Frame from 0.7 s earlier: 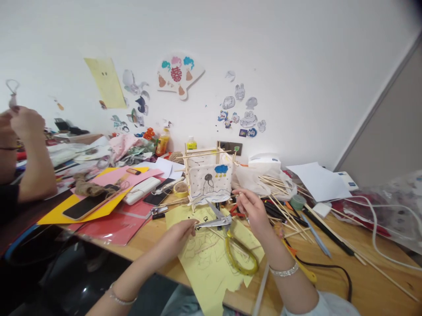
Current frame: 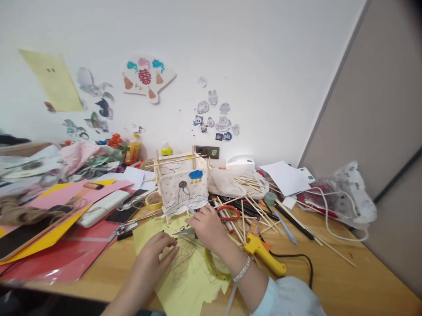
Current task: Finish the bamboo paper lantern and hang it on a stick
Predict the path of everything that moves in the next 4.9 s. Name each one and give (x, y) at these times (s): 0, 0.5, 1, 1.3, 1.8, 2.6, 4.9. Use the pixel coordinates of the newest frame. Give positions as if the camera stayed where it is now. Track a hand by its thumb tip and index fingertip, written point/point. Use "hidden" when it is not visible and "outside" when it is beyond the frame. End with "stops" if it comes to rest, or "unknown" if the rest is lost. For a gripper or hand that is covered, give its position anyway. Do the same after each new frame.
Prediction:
yellow hot glue gun: (256, 246) (249, 240) (256, 236) (257, 211) (240, 214) (210, 220) hidden
short bamboo stick: (169, 237) (165, 237) (165, 208) (171, 205) (184, 207) (188, 209) (163, 188)
left hand: (178, 246)/(176, 251) (161, 233)/(159, 236) (155, 210)/(154, 214) (162, 211)/(161, 215) (176, 219)/(178, 218) (179, 221)/(182, 220) (158, 193)/(158, 196)
right hand: (190, 224)/(186, 223) (253, 242)/(251, 231) (267, 244)/(264, 238) (255, 220)/(254, 212) unknown

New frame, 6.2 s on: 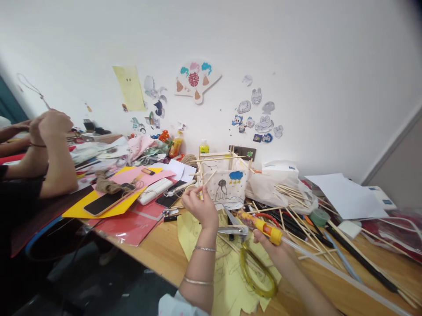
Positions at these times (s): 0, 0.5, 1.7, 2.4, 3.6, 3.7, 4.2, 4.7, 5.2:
yellow hot glue gun: (262, 226) (263, 227) (263, 228) (262, 228) (260, 215) (252, 207) (233, 193) (228, 191) (228, 191)
left hand: (203, 186)/(203, 189) (201, 183)/(201, 186) (205, 178)/(203, 178) (206, 178)/(203, 180) (202, 183)/(203, 184) (202, 184)/(203, 184) (203, 185)/(204, 184) (202, 185)/(204, 186) (203, 186)/(203, 187)
right hand: (254, 228)/(253, 237) (255, 228)/(258, 241) (254, 230)/(254, 237) (255, 231)/(256, 241) (248, 213)/(245, 226) (243, 207)/(241, 222) (229, 192)/(226, 205) (228, 188)/(224, 196) (230, 188)/(223, 205)

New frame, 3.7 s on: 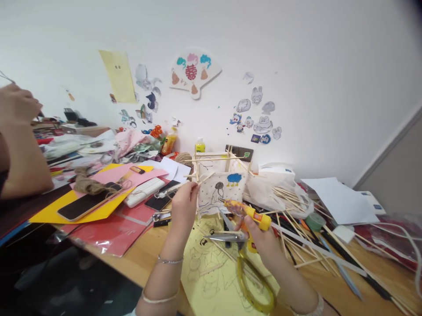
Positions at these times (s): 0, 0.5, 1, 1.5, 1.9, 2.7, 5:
yellow hot glue gun: (253, 214) (231, 198) (227, 195) (226, 196) (225, 195) (226, 195) (300, 217)
left hand: (198, 187)/(199, 187) (199, 188)/(201, 187) (198, 188)/(200, 189) (198, 189)/(199, 191) (198, 189)/(199, 191) (198, 189)/(199, 190) (201, 268)/(204, 272)
right hand: (243, 215)/(239, 230) (227, 197)/(224, 210) (227, 193)/(221, 201) (228, 193)/(221, 210) (228, 192)/(221, 211) (229, 193)/(222, 213) (292, 215)/(285, 225)

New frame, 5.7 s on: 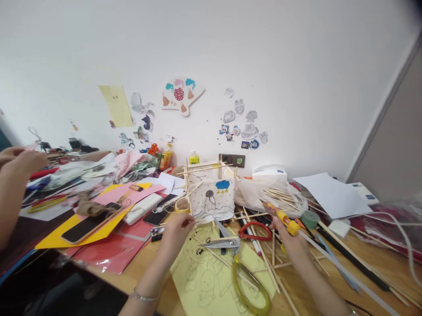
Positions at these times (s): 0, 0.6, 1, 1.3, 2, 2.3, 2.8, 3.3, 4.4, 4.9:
yellow hot glue gun: (282, 218) (285, 219) (284, 217) (283, 217) (282, 219) (268, 229) (257, 242) (257, 241) (262, 239) (264, 237)
short bamboo stick: (201, 221) (198, 215) (200, 215) (198, 215) (204, 225) (216, 223) (225, 225) (227, 224) (223, 224) (219, 224)
left hand: (193, 222)/(194, 223) (193, 218)/(192, 220) (195, 218)/(195, 223) (193, 218)/(193, 221) (197, 223)/(195, 223) (213, 232)/(211, 229) (218, 232)/(217, 233) (217, 232)/(218, 231) (212, 231)/(212, 230) (208, 232)/(208, 231)
right hand: (274, 218)/(272, 227) (275, 217)/(272, 227) (275, 217)/(271, 227) (276, 217)/(272, 227) (273, 218)/(270, 229) (261, 232)/(257, 239) (251, 244)/(253, 261) (253, 244)/(247, 254) (255, 242)/(255, 254) (257, 240)/(260, 256)

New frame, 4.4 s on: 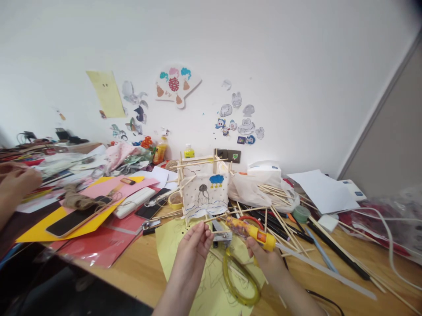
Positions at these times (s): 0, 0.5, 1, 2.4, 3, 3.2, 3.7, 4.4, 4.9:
short bamboo stick: (215, 219) (211, 218) (189, 215) (191, 210) stops
left hand: (204, 225)/(204, 224) (199, 226)/(200, 225) (185, 218)/(181, 228) (185, 210)/(183, 215) (183, 210)/(181, 217) (184, 210)/(183, 217) (187, 211)/(183, 214) (191, 212)/(186, 215) (192, 215)/(187, 216)

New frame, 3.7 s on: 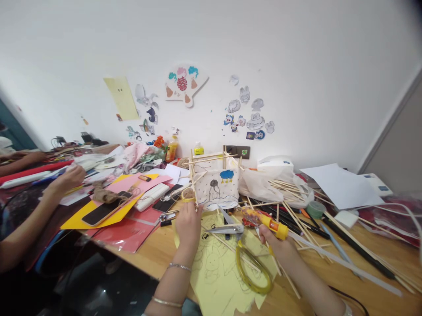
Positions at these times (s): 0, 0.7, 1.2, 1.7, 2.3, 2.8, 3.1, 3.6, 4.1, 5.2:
yellow hot glue gun: (268, 222) (268, 223) (267, 224) (267, 225) (256, 219) (221, 209) (219, 208) (219, 208) (220, 207) (284, 207)
right hand: (259, 225)/(264, 241) (258, 226)/(262, 239) (258, 227)/(263, 239) (257, 227)/(261, 237) (247, 221)/(250, 234) (216, 213)/(217, 220) (213, 211)/(214, 212) (212, 210)/(214, 207) (213, 210)/(215, 210) (271, 206)/(273, 212)

